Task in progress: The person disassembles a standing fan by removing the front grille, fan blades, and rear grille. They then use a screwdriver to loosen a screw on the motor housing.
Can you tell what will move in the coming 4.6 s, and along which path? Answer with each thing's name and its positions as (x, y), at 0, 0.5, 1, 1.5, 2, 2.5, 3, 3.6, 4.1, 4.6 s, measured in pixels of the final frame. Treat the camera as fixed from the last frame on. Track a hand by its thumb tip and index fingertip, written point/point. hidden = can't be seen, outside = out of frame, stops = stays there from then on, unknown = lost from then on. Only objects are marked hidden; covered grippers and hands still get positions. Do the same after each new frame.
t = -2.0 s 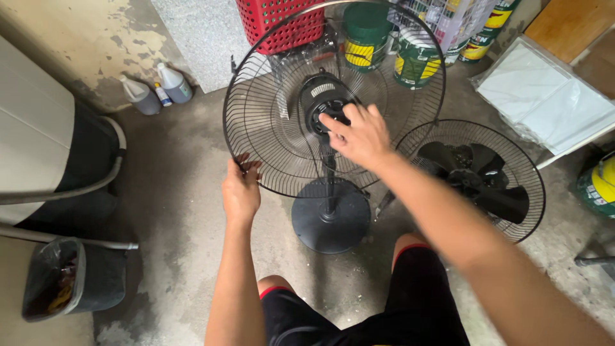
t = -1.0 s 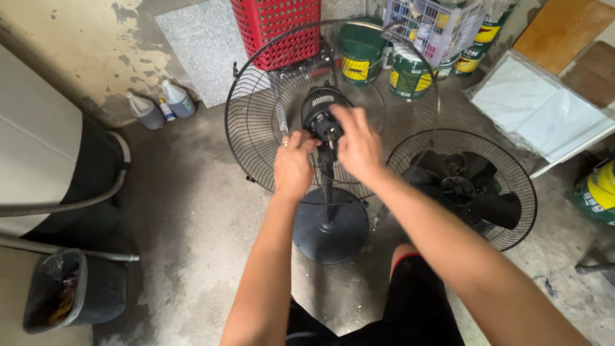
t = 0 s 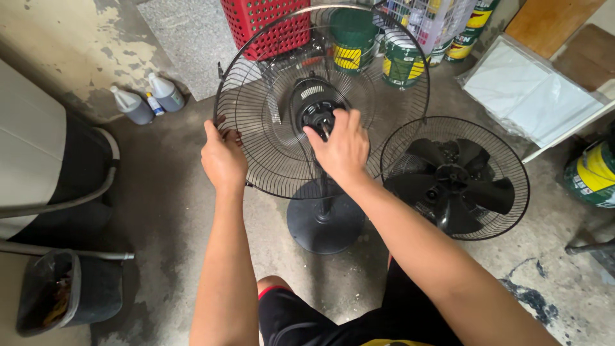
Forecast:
left hand: (230, 134)/(221, 124) (225, 135)/(218, 124) (225, 136)/(220, 128) (227, 133)/(222, 129) (225, 135)/(222, 131) (227, 136)/(221, 133) (226, 135)/(220, 131) (231, 131)/(238, 128) stops
right hand: (308, 132)/(328, 114) (311, 136)/(312, 112) (321, 137)/(309, 115) (310, 141)/(318, 110) (307, 127)/(331, 107) (303, 132)/(316, 108) (311, 145)/(322, 113) (305, 134)/(323, 110) (303, 133)/(321, 112) (301, 132)/(314, 105)

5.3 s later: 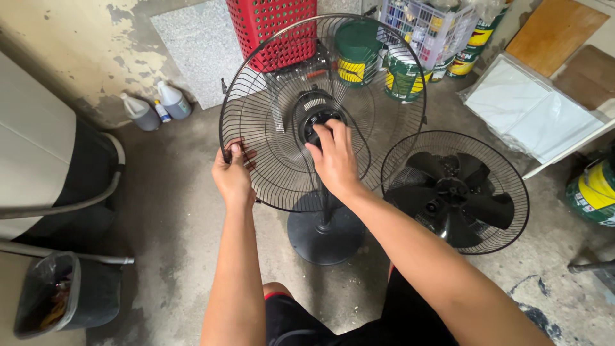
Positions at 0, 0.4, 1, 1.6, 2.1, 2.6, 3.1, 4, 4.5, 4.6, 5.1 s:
black wire rear fan grille: (323, 113) (324, 115) (338, 157) (345, 207) (382, 192) (470, 190) (468, 195) (463, 191) stops
black plastic grille lock nut: (322, 128) (446, 202) (449, 206) (450, 219) (447, 200) hidden hidden hidden hidden hidden hidden
black power cord: (369, 160) (369, 160) (369, 160) (369, 160) (369, 160) (369, 160) (369, 160) (370, 169) (292, 191) (320, 215) (313, 248)
left hand: (236, 144)/(241, 141) (233, 153)/(238, 150) (238, 186)/(245, 182) (264, 255)/(267, 248) (306, 261)/(306, 251) (395, 200)/(392, 190) (322, 190)/(318, 185) (299, 142)/(283, 127) (267, 163)/(278, 171) (265, 196)/(269, 196) (278, 166)/(268, 152)
right hand: (308, 147)/(315, 124) (430, 196)/(454, 188) (440, 212)/(452, 196) (444, 223)/(457, 209) (433, 212)/(447, 191) (527, 256)/(532, 240) (507, 248)/(520, 242) (357, 105)/(356, 103) (318, 208)/(309, 200) (322, 235)/(312, 227) (370, 120)/(356, 121)

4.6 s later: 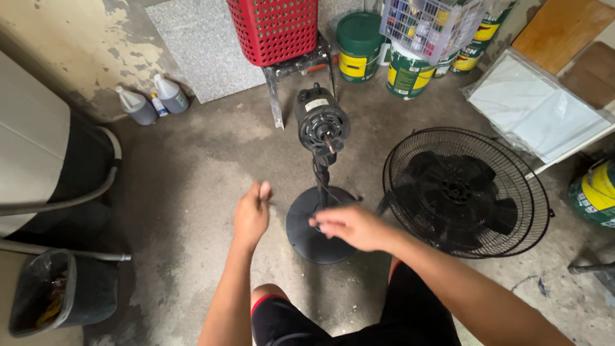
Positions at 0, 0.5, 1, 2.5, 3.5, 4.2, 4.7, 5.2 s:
black wire rear fan grille: (466, 192) (466, 192) (466, 192) (466, 192) (497, 151) (481, 160) (451, 175) (452, 171)
black fan stand with motor: (322, 171) (322, 171) (322, 177) (318, 187) stops
black power cord: (320, 213) (285, 264) stops
left hand: (264, 192)/(267, 193) (277, 162)/(267, 147) (295, 138)/(288, 120) (348, 238)/(348, 230) (437, 216)/(445, 204) (408, 189)/(401, 175) (394, 192)/(393, 190) (390, 188)/(389, 186)
right hand: (321, 233)/(312, 225) (371, 115)/(357, 116) (353, 128)/(332, 132) (441, 244)/(440, 228) (523, 213)/(521, 197) (493, 221)/(494, 214) (457, 247)/(467, 241) (446, 232)/(444, 217)

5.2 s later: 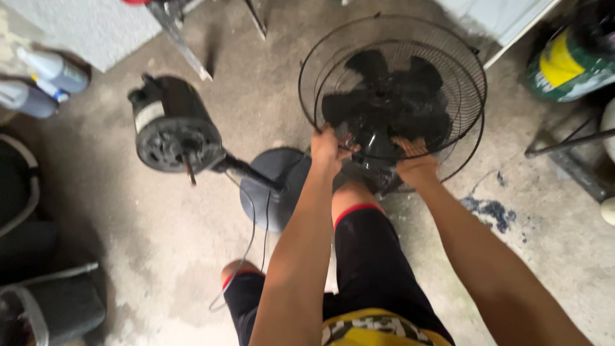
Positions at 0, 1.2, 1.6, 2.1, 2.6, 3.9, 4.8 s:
black fan stand with motor: (229, 162) (229, 162) (229, 162) (195, 170) (250, 160) (219, 171) (211, 174)
long green-handled screwdriver: hidden (324, 191) (268, 184) (296, 172) hidden (232, 85) (279, 174)
left hand: (330, 126)/(331, 123) (252, 169)/(255, 163) (188, 176)/(154, 149) (167, 165)/(140, 139) (189, 145)/(202, 116) (165, 154)/(146, 127) (204, 160)/(138, 97)
right hand: (400, 158)/(397, 141) (343, 209)/(331, 204) (279, 197)/(271, 190) (302, 180)/(295, 172) (281, 82)/(259, 84) (227, 91)/(220, 90) (290, 183)/(282, 179)

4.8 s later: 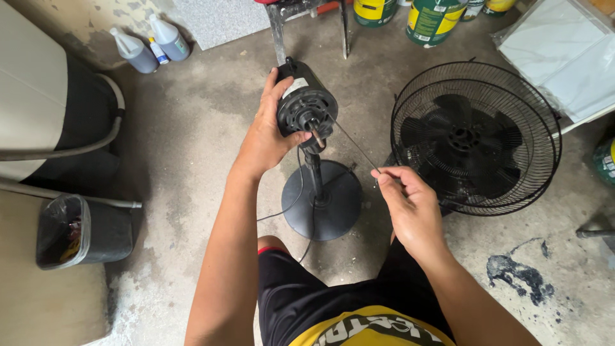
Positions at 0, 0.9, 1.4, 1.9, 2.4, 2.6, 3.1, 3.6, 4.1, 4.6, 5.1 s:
long green-handled screwdriver: (374, 167) (372, 166) (372, 165) (373, 162) (369, 168) (367, 169) (362, 169) (359, 161) (368, 168) (368, 165) (357, 165)
left hand: (310, 141)/(290, 78) (289, 70)/(285, 58) (278, 72)/(280, 60) (294, 116)/(290, 87) (285, 113)/(286, 86) (286, 114)/(287, 88) (289, 113)/(291, 88) (291, 112)/(295, 89) (299, 113)/(302, 85) (337, 152)/(344, 145) (323, 120)/(327, 125)
right hand: (383, 176)/(373, 173) (379, 177)/(373, 172) (378, 176)/(372, 172) (380, 172)/(372, 169) (376, 177)/(367, 174) (370, 180)/(369, 170) (364, 180)/(365, 172) (357, 170)/(352, 160) (361, 172)/(373, 141) (368, 170)/(379, 174) (357, 179)/(368, 172)

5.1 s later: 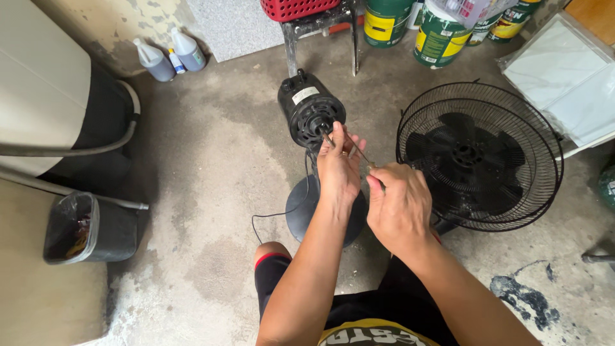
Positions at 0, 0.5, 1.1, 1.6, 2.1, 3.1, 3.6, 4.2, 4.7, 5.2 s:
long green-handled screwdriver: (370, 164) (372, 163) (376, 164) (380, 164) (380, 159) (382, 161) (383, 163) (370, 158) (366, 152) (367, 145)
left hand: (336, 126)/(340, 131) (338, 126)/(345, 136) (341, 128)/(347, 137) (337, 129)/(339, 122) (340, 132)/(340, 123) (330, 134)/(339, 126) (335, 141)/(338, 128) (316, 141)/(294, 96) (315, 142)/(299, 97) (316, 143)/(300, 97)
right hand: (370, 177)/(380, 171) (375, 181)/(384, 173) (375, 175)/(389, 172) (382, 175)/(387, 167) (386, 171)/(391, 162) (389, 173)/(389, 166) (388, 171)/(392, 165) (371, 166)/(378, 162) (365, 159)/(374, 153) (366, 157)/(377, 146)

